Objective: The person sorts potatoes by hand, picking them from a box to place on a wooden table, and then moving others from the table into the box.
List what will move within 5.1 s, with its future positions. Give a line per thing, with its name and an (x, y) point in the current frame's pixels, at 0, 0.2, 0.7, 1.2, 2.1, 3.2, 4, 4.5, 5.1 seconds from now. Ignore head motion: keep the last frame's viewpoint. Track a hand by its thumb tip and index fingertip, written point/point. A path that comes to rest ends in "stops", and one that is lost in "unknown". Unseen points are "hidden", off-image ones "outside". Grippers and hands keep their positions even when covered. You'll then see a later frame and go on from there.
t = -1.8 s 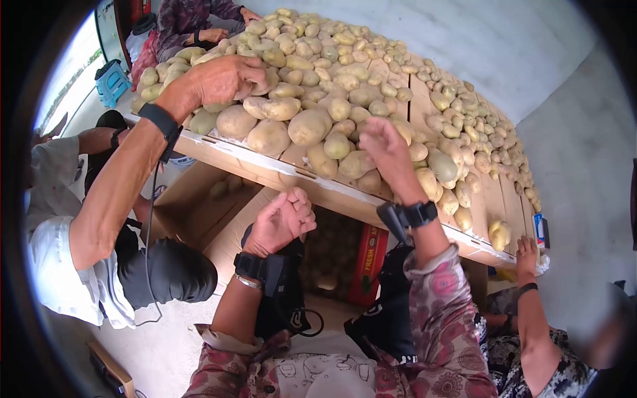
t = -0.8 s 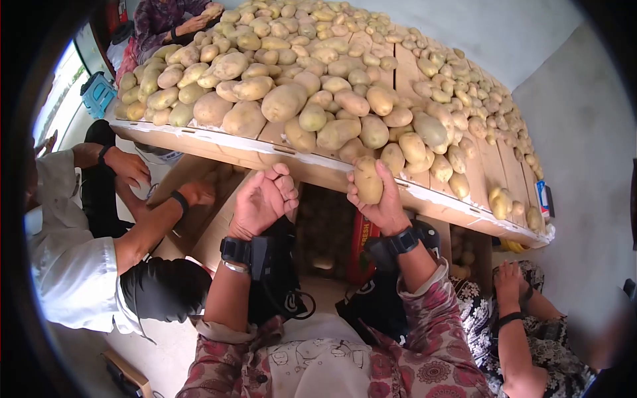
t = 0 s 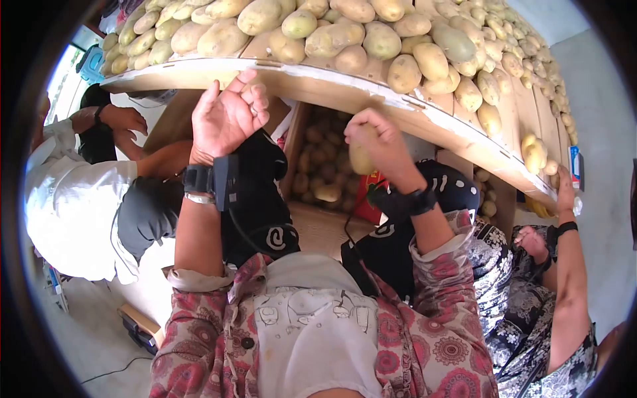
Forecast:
yellow oval potato: (362, 151) (331, 157) hidden hidden hidden hidden hidden hidden hidden
large greenish potato: (453, 43) (453, 43) (453, 43) (453, 43) (467, 46) (336, 96) (326, 92) (337, 102) (336, 103)
left hand: (212, 81)/(258, 71) (215, 78)/(258, 69) (215, 78)/(259, 70) (219, 76)/(261, 68) (243, 74)/(286, 69) (302, 87)/(325, 85) (307, 115)/(311, 76) (306, 104)/(320, 67) (282, 69)/(318, 72)
right hand: (353, 128)/(354, 128) (338, 123)/(342, 124) (432, 77)/(435, 79) (479, 46)/(493, 44) (460, 48)/(487, 44) (371, 90)/(356, 58) (373, 72)/(342, 86) (360, 84)/(336, 88) (381, 75)/(338, 71)

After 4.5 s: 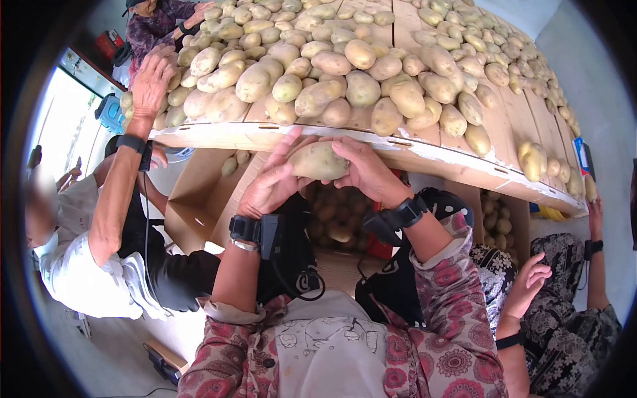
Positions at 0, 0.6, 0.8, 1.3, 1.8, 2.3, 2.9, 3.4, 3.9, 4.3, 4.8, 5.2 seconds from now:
large greenish potato: (320, 160) (319, 162) (319, 177) (334, 201) hidden hidden hidden hidden hidden hidden hidden hidden
golden oval potato: (359, 54) (359, 54) (359, 54) (359, 54) (359, 54) (359, 54) (344, 28) (345, 206) (383, 200) (401, 194) (382, 187) (361, 185)
left hand: (294, 167)/(303, 131) (273, 138)/(306, 133) (272, 141)/(305, 134) (246, 135)/(290, 127) (242, 137)/(291, 129) (218, 143)/(266, 130) (223, 146)/(267, 133) (259, 142)/(297, 133) (257, 121)/(286, 119) (250, 114)/(276, 110) (265, 119)/(293, 121) (294, 144)/(320, 144)
right hand: (336, 142)/(321, 146) (350, 133)/(317, 133) (323, 176)/(309, 164) (407, 113)/(374, 105) (495, 108)/(476, 96) (367, 74)/(374, 50) (341, 51)/(343, 29) (333, 196)/(332, 182) (384, 168)/(366, 171) (403, 161)/(383, 170) (376, 165)/(370, 164) (357, 160)/(349, 161)

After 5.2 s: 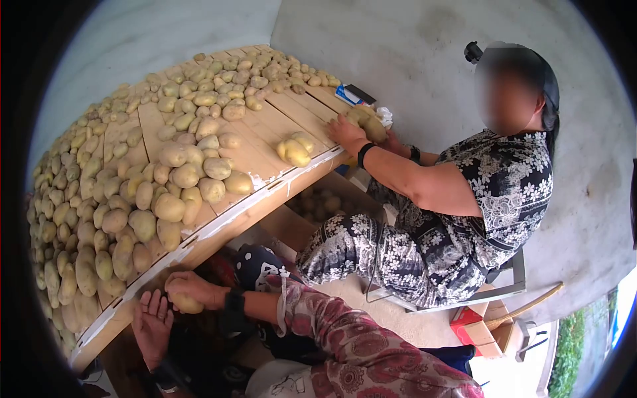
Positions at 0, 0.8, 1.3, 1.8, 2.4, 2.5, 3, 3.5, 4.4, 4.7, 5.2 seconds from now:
golden oval potato: (185, 298) (188, 317) (180, 322) (185, 309) (182, 314) (178, 309) (195, 313) hidden hidden hidden hidden
large pale potato: (173, 154) (173, 154) (173, 154) (173, 154) (173, 154) (173, 154) (173, 154) (173, 154) (173, 154) (168, 156) (164, 221)
left hand: (134, 306)/(147, 293) (210, 326)/(175, 295) (159, 309)/(178, 311) (168, 299)/(185, 294) (181, 313)/(171, 295) (180, 309)/(163, 289) (133, 311)/(142, 288) (145, 315)/(159, 303) (172, 310)/(175, 305) (167, 317)/(170, 311) (160, 316)/(171, 311)
right hand: (168, 286)/(167, 290) (173, 293)/(171, 298) (164, 298)/(164, 316) (172, 281)/(169, 300) (170, 295)/(163, 299) (164, 293)/(163, 296) (167, 268)/(166, 288) (180, 266)/(180, 277) (164, 169)/(169, 146) (169, 172)/(171, 142) (163, 221)/(154, 216)

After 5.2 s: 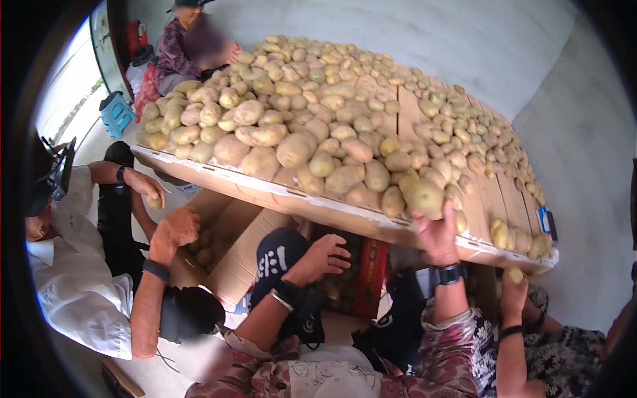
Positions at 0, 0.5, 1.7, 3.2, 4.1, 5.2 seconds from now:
large pale potato: (425, 197) (345, 248) (338, 254) hidden hidden hidden
left hand: (336, 239)/(345, 245) (344, 231)/(358, 242) (348, 244)/(348, 250) (332, 242)/(335, 238) (343, 247)/(346, 244) (322, 239)/(326, 237)
right hand: (437, 200)/(426, 188) (355, 241)/(355, 231) (357, 238)/(345, 253) (364, 251)/(360, 251) (354, 252)/(351, 247) (353, 156)/(367, 144)

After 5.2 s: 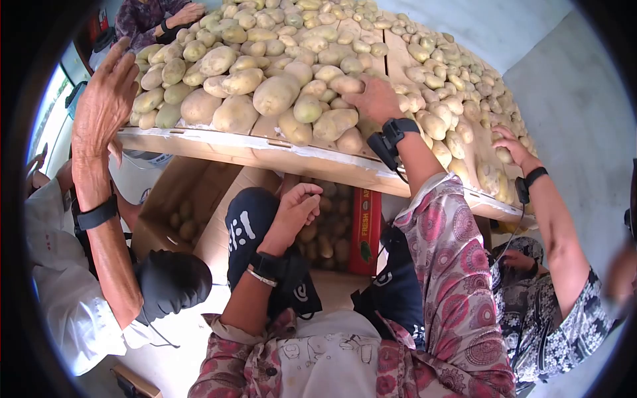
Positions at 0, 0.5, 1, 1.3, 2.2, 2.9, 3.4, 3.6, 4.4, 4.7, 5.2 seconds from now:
pinkish oval potato: (346, 86) (380, 199) (326, 201) (325, 195) hidden hidden hidden hidden hidden hidden hidden
smooth yellow potato: (411, 133) (411, 133) (411, 133) (411, 133) (411, 133) (411, 133) (411, 133) (411, 133) (411, 133) (407, 129) (426, 142)
left hand: (318, 195)/(322, 192) (318, 194)/(323, 194) (329, 192)/(331, 187) (333, 201)/(331, 175) (323, 192)/(322, 175) (308, 200)/(318, 185) (302, 201)/(311, 187) (299, 199)/(307, 185) (300, 200)/(309, 185) (304, 202)/(313, 188) (313, 201)/(322, 189)
right hand: (347, 97)/(361, 84) (390, 177)/(368, 186) (362, 180)/(347, 176) (359, 181)/(336, 191) (343, 202)/(337, 198) (342, 196)/(342, 196) (291, 116)/(298, 85) (273, 109)/(272, 74) (286, 106)/(288, 79) (400, 129)/(410, 108) (442, 130)/(433, 125)

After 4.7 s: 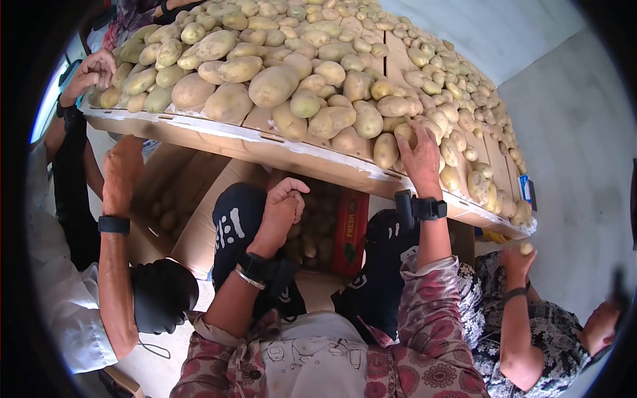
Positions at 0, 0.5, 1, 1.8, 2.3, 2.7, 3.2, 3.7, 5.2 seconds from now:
smooth yellow potato: (405, 134) (423, 150) (317, 224) hidden hidden hidden hidden hidden hidden
long tan potato: (385, 150) (385, 150) (385, 150) (385, 150) (385, 150) (389, 152) (423, 154) (309, 250) hidden
left hand: (296, 204)/(307, 191) (305, 203)/(315, 191) (298, 182)/(304, 177) (321, 187)/(324, 180) (337, 115)/(339, 109) (313, 117)/(313, 123) (312, 118)/(320, 127) (296, 108)/(316, 112) (308, 144)/(310, 144)
right hand: (399, 136)/(412, 115) (443, 142)/(434, 135) (316, 197)/(309, 211) (386, 161)/(383, 166) (442, 147)/(442, 144) (389, 159)/(405, 140) (439, 155)/(408, 137) (312, 257)/(310, 240) (449, 152)/(465, 142)

